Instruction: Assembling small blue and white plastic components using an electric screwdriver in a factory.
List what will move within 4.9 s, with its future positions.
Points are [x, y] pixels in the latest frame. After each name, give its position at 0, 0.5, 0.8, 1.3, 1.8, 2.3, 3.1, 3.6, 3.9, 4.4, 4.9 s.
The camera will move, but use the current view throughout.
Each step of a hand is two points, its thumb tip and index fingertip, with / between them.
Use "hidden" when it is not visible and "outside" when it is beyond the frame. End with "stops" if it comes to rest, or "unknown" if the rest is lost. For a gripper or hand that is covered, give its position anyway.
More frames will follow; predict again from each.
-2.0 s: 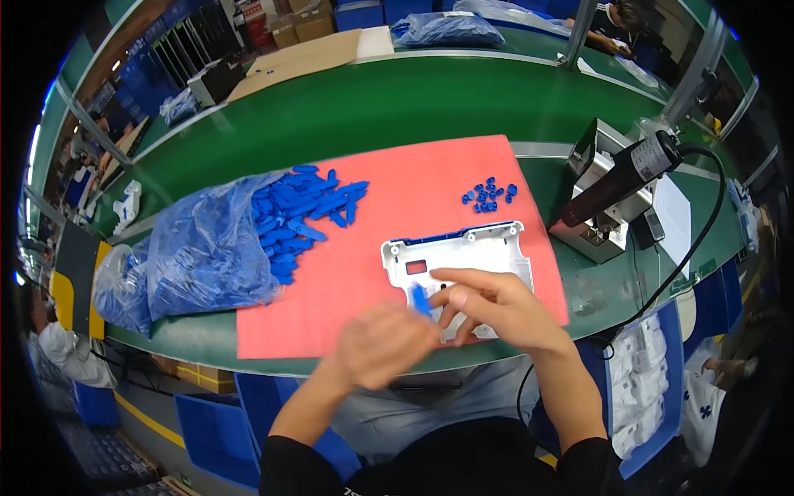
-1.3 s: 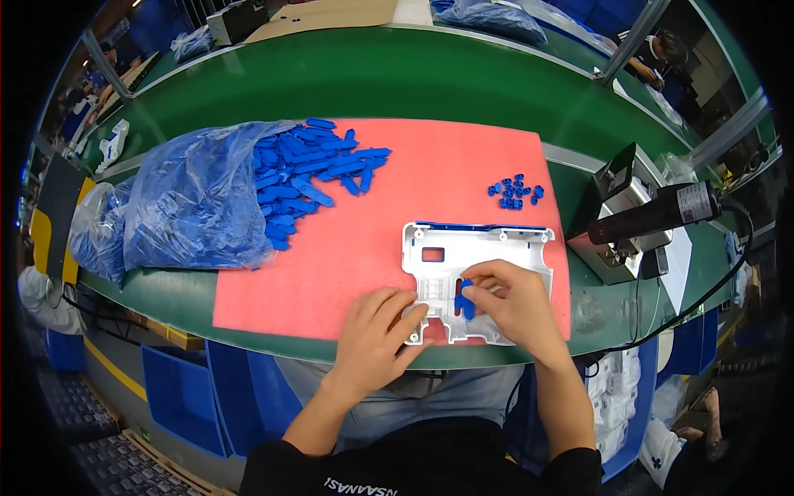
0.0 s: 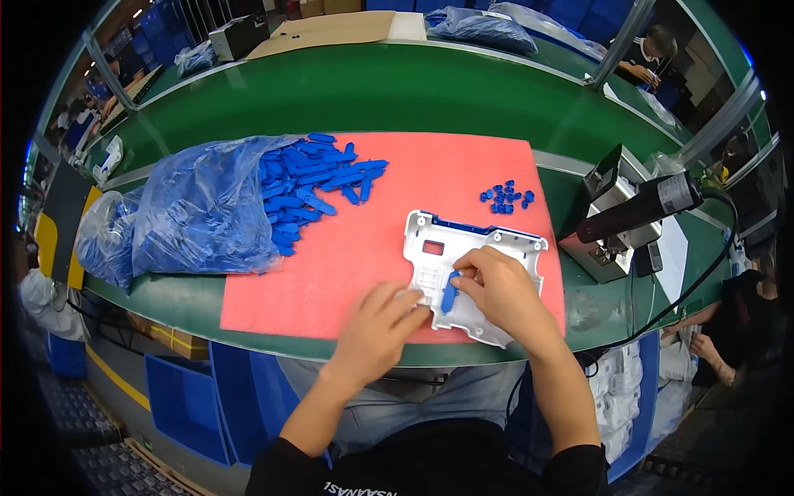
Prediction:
white plastic housing shell: [474, 275] [461, 280] [451, 306] [446, 291] [441, 306] [461, 306] [486, 273] [469, 228] [471, 274] stops
long blue plastic piece: [450, 291] [438, 280] [441, 277] [460, 276] [440, 281] [431, 293] [466, 281] [432, 253] [442, 298] [450, 298] [462, 297]
black electric screwdriver: [640, 207] [640, 207] [640, 207] [640, 207] [640, 207] [640, 207] [640, 207] [649, 252] [699, 253] [676, 237] [567, 260]
left hand: [408, 324]/[421, 307] [391, 277]/[391, 261] [427, 238]/[437, 226] [486, 348]/[478, 303] [510, 398]/[506, 349] [457, 407]/[442, 367] [457, 333]/[463, 299] [422, 299]/[420, 278] [435, 336]/[438, 325] [442, 334]/[442, 327] [456, 335]/[452, 327]
right hand: [458, 282]/[463, 269] [450, 265]/[451, 260] [454, 274]/[457, 268] [478, 281]/[484, 279] [459, 281]/[457, 274] [457, 284]/[452, 282] [639, 274]/[663, 261] [638, 259]/[632, 222] [689, 227]/[700, 214] [662, 212]/[677, 209] [522, 232]/[568, 194]

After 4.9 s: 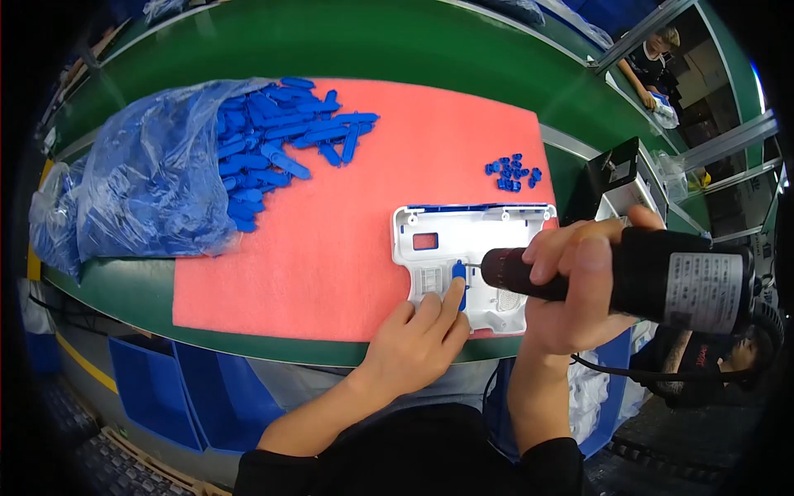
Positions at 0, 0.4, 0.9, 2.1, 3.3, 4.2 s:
black electric screwdriver: [620, 275] [599, 256] [665, 267] [677, 322] [604, 277] [640, 349]
right hand: [584, 238]/[626, 197] [568, 218]/[602, 181] [678, 235]/[694, 200] [676, 293]/[698, 261] [538, 237]/[576, 212] [613, 319]/[656, 278]

